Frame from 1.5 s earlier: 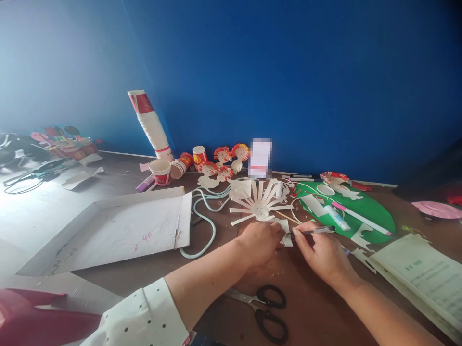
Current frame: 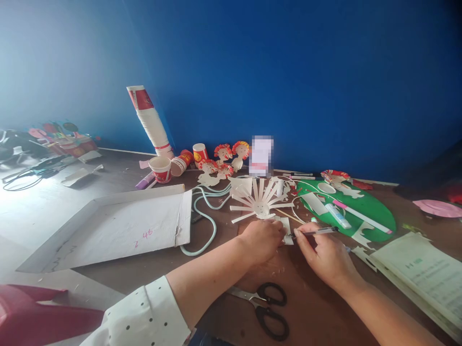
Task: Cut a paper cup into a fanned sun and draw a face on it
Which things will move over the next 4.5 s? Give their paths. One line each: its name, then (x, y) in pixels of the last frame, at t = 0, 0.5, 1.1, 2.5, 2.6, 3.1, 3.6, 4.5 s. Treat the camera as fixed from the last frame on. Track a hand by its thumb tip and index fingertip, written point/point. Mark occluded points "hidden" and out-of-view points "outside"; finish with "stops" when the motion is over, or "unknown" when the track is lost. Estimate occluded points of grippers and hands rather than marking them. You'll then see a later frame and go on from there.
left hand: (282, 242)/(283, 236) (282, 243)/(282, 236) (282, 242)/(282, 237) (275, 246)/(276, 241) (275, 248)/(276, 243) (276, 253)/(277, 244) (274, 256)/(271, 252) (274, 255)/(271, 251)

